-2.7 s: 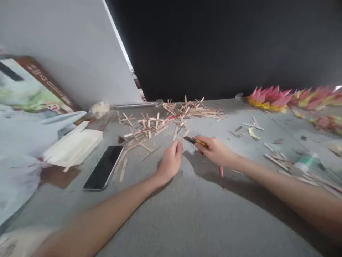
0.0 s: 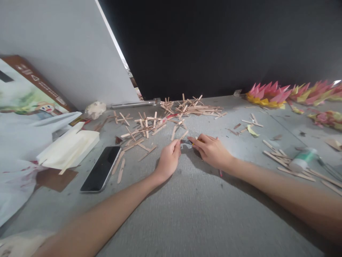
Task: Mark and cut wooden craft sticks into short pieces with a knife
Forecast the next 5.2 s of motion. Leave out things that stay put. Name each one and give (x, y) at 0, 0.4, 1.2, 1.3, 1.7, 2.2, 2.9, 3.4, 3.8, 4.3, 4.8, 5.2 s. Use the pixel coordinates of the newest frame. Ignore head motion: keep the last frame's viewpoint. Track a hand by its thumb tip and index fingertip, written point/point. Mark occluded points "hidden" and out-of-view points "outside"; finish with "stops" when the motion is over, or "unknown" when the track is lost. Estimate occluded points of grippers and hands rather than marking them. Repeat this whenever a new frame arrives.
yellow and black utility knife: (189, 143) (190, 143) (190, 143) (190, 142) (190, 144) (191, 144) (190, 143) (195, 135) (201, 144) (199, 150) (208, 136) (202, 150)
wooden craft stick: (183, 136) (184, 137) (184, 138) (184, 138) (185, 139) (186, 141) (185, 140) (183, 141) (185, 148) (187, 147) (188, 151) (190, 154)
left hand: (181, 141)/(179, 152) (181, 142)/(183, 148) (181, 142)/(183, 150) (181, 143)/(183, 150) (182, 144)/(184, 151) (183, 145)/(184, 153) (182, 144)/(184, 151) (181, 142)/(183, 150) (184, 149)/(183, 156) (186, 143)/(187, 144) (183, 142)/(182, 143) (183, 142)/(184, 140)
right hand: (195, 146)/(188, 139) (196, 146)/(189, 139) (197, 146)/(190, 138) (197, 146)/(190, 139) (197, 146)/(193, 143) (202, 149)/(195, 143) (200, 147)/(193, 139) (201, 139)/(196, 134) (194, 145)/(193, 143) (195, 151)/(192, 151) (204, 138)/(199, 133) (196, 144)/(194, 146)

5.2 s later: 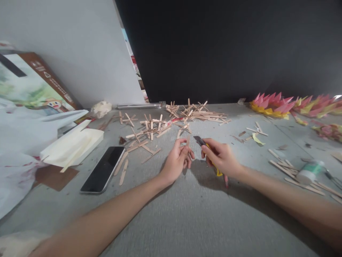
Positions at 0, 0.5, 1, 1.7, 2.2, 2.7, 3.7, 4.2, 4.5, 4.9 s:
yellow and black utility knife: (208, 155) (210, 152) (216, 146) (217, 168) (217, 172) (217, 172) (214, 171) (215, 176) stops
wooden craft stick: (196, 158) (197, 152) (202, 145) (196, 142) (195, 144) (197, 145) (196, 145) stops
left hand: (190, 145)/(190, 144) (198, 153)/(197, 161) (197, 152)/(198, 161) (193, 150)/(196, 156) (191, 153)/(191, 160) (192, 154)/(192, 161) (190, 155)/(191, 161) (191, 152)/(191, 161) stops
right hand: (203, 148)/(200, 150) (200, 149)/(202, 152) (207, 136)/(210, 144) (201, 149)/(203, 157) (199, 152)/(200, 158) (196, 153)/(198, 159) (196, 151)/(196, 156) (195, 155)/(195, 159) (195, 153)/(196, 158) (196, 152)/(197, 157)

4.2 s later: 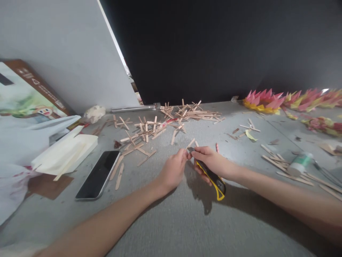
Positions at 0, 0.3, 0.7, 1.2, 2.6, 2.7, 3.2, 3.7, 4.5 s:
yellow and black utility knife: (209, 175) (208, 174) (209, 173) (209, 171) (200, 158) (200, 158) (201, 157) (202, 153) (193, 160)
wooden craft stick: (190, 144) (188, 143) (190, 144) (190, 144) (192, 146) (194, 147) (194, 150) (189, 152) (185, 142)
red pencil: (217, 149) (217, 149) (217, 149) (217, 149) (209, 145) (215, 142) stops
left hand: (186, 153)/(187, 161) (185, 151)/(187, 160) (186, 151)/(187, 160) (185, 150)/(186, 161) (187, 152)/(184, 163) (189, 153)/(185, 165) (190, 153)/(186, 165) (189, 154)/(185, 166) (183, 147)/(181, 157)
right hand: (190, 155)/(190, 159) (189, 153)/(191, 159) (190, 152)/(192, 158) (189, 152)/(191, 158) (195, 156)/(186, 150) (194, 156)/(188, 152) (193, 156)/(190, 155) (192, 152)/(192, 152) (201, 161)/(194, 157)

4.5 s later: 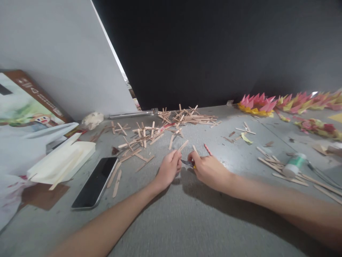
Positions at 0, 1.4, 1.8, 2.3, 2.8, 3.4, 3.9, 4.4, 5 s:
yellow and black utility knife: (191, 164) (190, 155) (190, 156) (191, 156) (192, 156) (193, 156) (193, 156) (193, 158) (204, 173)
wooden craft stick: (183, 146) (187, 148) (188, 149) (189, 152) (190, 152) (188, 157) (188, 156) (180, 150) (183, 147)
left hand: (181, 152)/(179, 162) (183, 155)/(180, 167) (184, 155)/(180, 167) (186, 158)/(180, 168) (186, 157)/(180, 168) (186, 159)/(180, 168) (186, 159)/(180, 168) (181, 152)/(178, 164) (186, 159)/(185, 146)
right hand: (199, 165)/(192, 161) (193, 158)/(195, 161) (193, 158)/(196, 161) (194, 159)/(196, 161) (196, 159)/(196, 159) (196, 158)/(198, 159) (195, 157)/(197, 158) (193, 160)/(194, 164) (190, 159)/(191, 164)

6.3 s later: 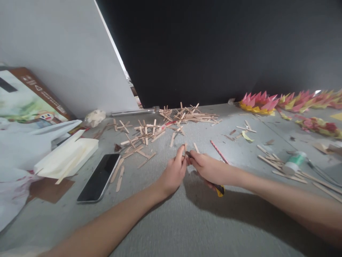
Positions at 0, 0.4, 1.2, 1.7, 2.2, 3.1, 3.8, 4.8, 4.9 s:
yellow and black utility knife: (206, 176) (206, 178) (201, 180) (202, 180) (198, 154) (194, 155) (196, 157) (207, 175) (207, 175)
left hand: (187, 159)/(186, 146) (187, 159)/(187, 147) (185, 157)/(187, 146) (187, 157)/(186, 147) (186, 150)/(181, 148) (187, 152)/(183, 151) (188, 154)/(185, 153) (190, 156)/(187, 148) (189, 156)/(188, 149)
right hand: (193, 162)/(191, 166) (192, 163)/(190, 167) (189, 163)/(188, 168) (191, 165)/(190, 169) (190, 155)/(188, 153) (191, 155)/(193, 162) stops

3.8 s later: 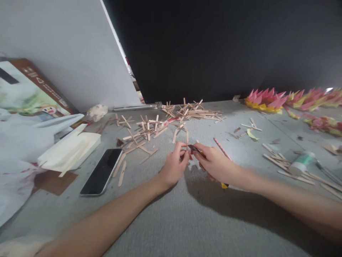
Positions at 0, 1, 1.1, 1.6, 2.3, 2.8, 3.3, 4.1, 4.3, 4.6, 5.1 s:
yellow and black utility knife: (199, 154) (210, 172) (210, 172) (211, 173) (208, 173) (209, 173) (210, 173) (206, 179) (207, 180) (205, 178) (215, 178)
wooden craft stick: (188, 141) (189, 141) (189, 141) (191, 143) (189, 143) (189, 144) (190, 145) (191, 143) (192, 142) (190, 140) (192, 146)

